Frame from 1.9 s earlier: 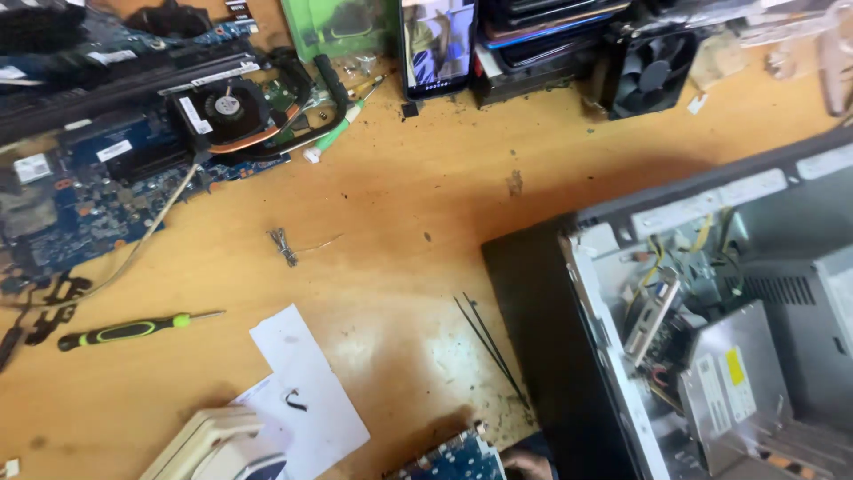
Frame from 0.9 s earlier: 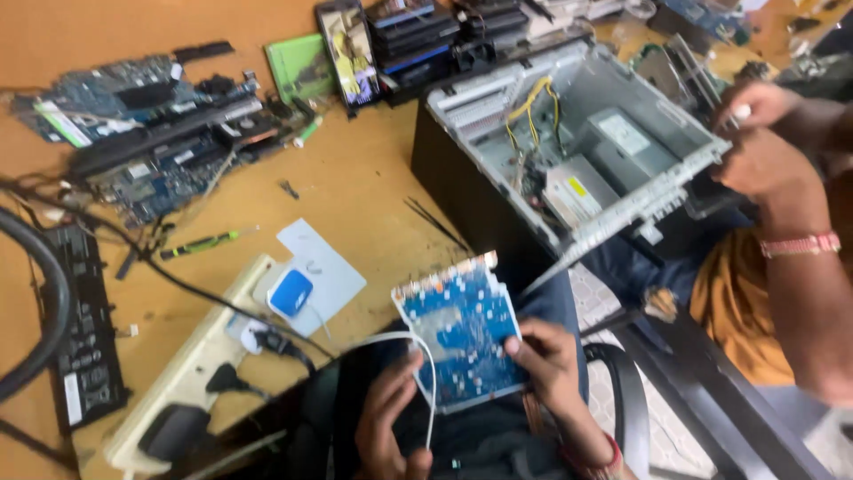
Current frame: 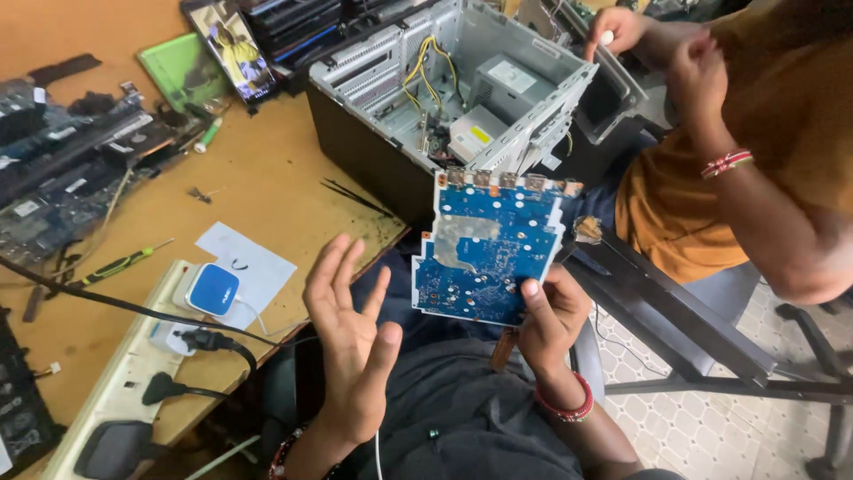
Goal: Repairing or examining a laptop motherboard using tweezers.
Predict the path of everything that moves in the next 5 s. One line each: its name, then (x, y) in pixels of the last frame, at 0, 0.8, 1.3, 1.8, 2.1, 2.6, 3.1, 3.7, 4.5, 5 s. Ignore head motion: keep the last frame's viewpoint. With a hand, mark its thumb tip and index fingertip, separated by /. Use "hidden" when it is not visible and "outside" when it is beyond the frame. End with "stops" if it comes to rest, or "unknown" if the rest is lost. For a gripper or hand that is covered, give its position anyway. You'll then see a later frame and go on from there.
blue laptop motherboard: (488, 249) (422, 307) (437, 325) (436, 322) (434, 320) (408, 311) (403, 318) stops
black tweezers: (357, 199) (357, 199) (357, 199) (357, 199) (357, 199) (499, 278) (561, 223) (505, 244) (498, 268) (484, 282)
left hand: (397, 326)/(342, 248) (358, 334)/(406, 303) (366, 346)/(447, 316) (371, 349)/(446, 315) (369, 350)/(435, 320) (334, 351)/(426, 288) (326, 360)/(426, 288) (326, 369)/(434, 293) (335, 369)/(441, 296) (337, 372)/(442, 300)
right hand: (529, 282)/(524, 283) (482, 267)/(469, 259) (454, 303)/(456, 281) (461, 306)/(458, 284) (467, 301)/(463, 279) (540, 279)/(548, 272) (657, 232)/(663, 207) (521, 247)/(538, 240) (508, 265)/(523, 250) (487, 277)/(504, 268)

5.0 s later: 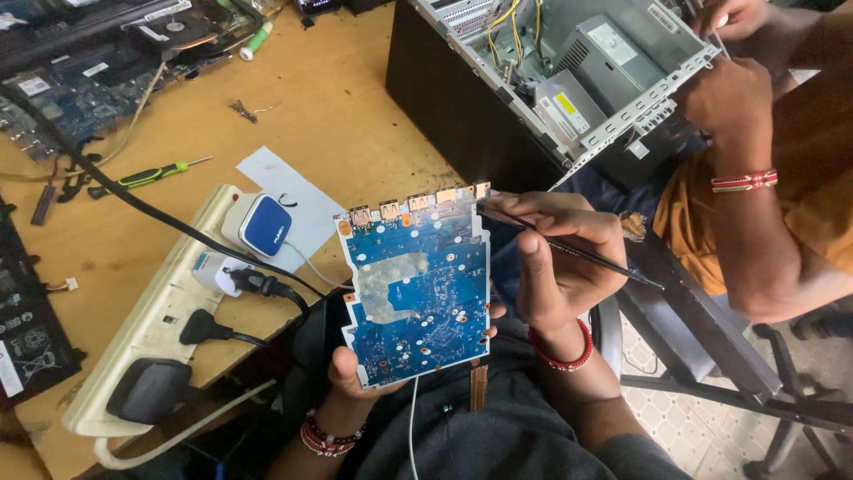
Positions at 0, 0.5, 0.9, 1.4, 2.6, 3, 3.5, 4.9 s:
blue laptop motherboard: (418, 287) (435, 290) (436, 289) (438, 289) (462, 298) (463, 297) (457, 294) (404, 277)
black tweezers: (573, 248) (581, 257) (568, 257) (577, 258) (510, 287) (513, 285) (516, 281) hidden
left hand: (341, 352)/(458, 256) (351, 363)/(460, 258) (358, 367)/(466, 260) (365, 367)/(469, 267) (397, 376)/(449, 322) (400, 378)/(438, 336) (395, 375)/(434, 324) (381, 359)/(435, 302)
right hand: (530, 233)/(549, 222) (543, 228)/(564, 223) (542, 229)/(565, 223) (543, 226)/(563, 223) (479, 280)/(505, 274) (484, 278)/(509, 270) (482, 271)/(507, 266) (490, 302)/(481, 291)

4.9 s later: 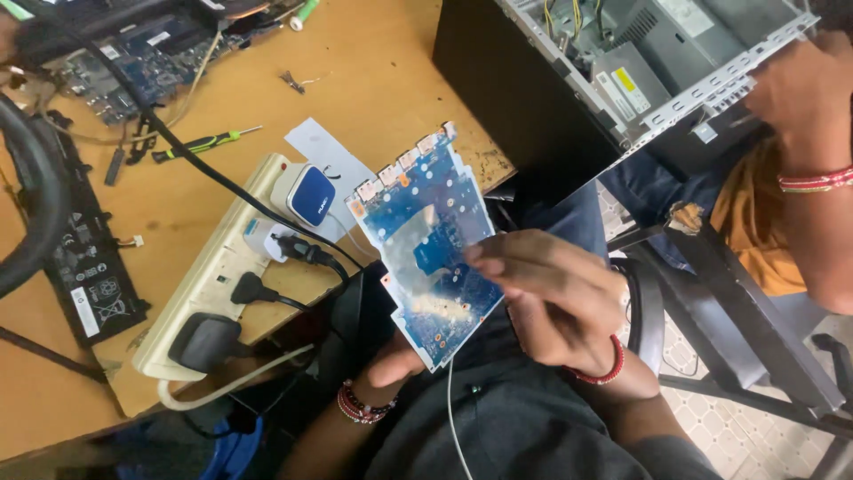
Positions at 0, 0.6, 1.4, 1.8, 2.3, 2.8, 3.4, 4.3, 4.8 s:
blue laptop motherboard: (429, 251) (422, 244) (498, 218) (487, 214) (490, 211) (502, 215) (458, 247) (437, 238) (446, 249)
black tweezers: hidden hidden (661, 325) (650, 321) (650, 308) (669, 262) (632, 248) (573, 227) (560, 235)
left hand: (404, 330)/(460, 277) (383, 272)/(456, 206) (434, 391)/(439, 233) (438, 379)/(440, 224) (438, 378)/(440, 223) (464, 328)/(464, 226) (499, 330)/(502, 301) (484, 315)/(487, 292) (495, 349)/(488, 299)
right hand: (519, 274)/(510, 262) (412, 376)/(397, 309) (617, 269)/(602, 242) (609, 270)/(593, 242) (609, 263)/(594, 236) (626, 236)/(616, 217) (552, 212)/(529, 192) (533, 219)/(520, 196) (513, 230)/(508, 204)

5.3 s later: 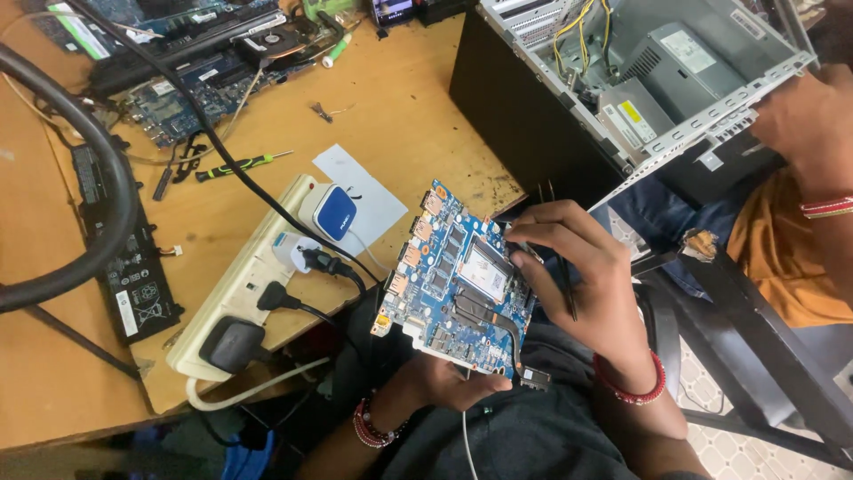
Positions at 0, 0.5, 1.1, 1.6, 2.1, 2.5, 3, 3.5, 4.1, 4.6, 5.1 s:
blue laptop motherboard: (460, 283) (459, 281) (453, 276) (479, 286) (484, 303) stops
black tweezers: (561, 256) (561, 255) (589, 259) (664, 304) (571, 309) (544, 308) stops
left hand: (509, 382)/(505, 357) (507, 382)/(503, 346) (479, 349)/(488, 311) (497, 351)/(511, 318) (512, 358)/(520, 325) stops
right hand: (517, 258)/(512, 236) (516, 256)/(515, 236) (540, 249)/(541, 238) (614, 273)/(637, 268) (543, 297)/(572, 293) (514, 294)/(540, 298) (512, 298)/(540, 296) (519, 299)/(548, 301) stops

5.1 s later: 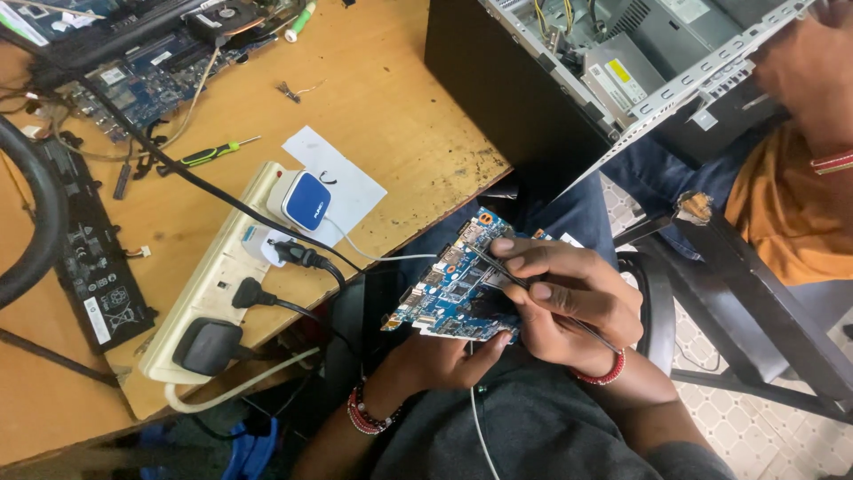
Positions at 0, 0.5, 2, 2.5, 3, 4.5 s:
right hand: (513, 286)/(544, 289) (512, 286)/(544, 287) (497, 281)/(525, 281) (498, 275)/(529, 276) (510, 290)/(537, 285) (497, 283)/(529, 282)

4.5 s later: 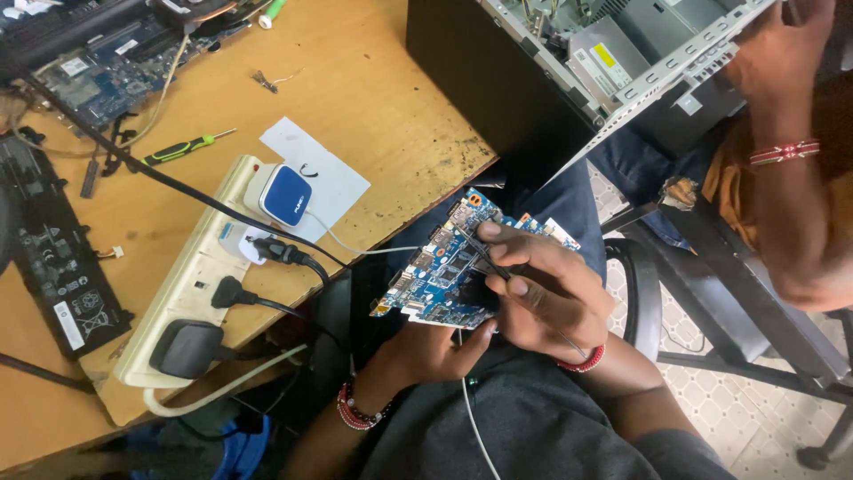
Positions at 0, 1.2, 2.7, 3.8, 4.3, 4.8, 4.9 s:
left hand: (490, 330)/(493, 294) (481, 323)/(482, 285) stops

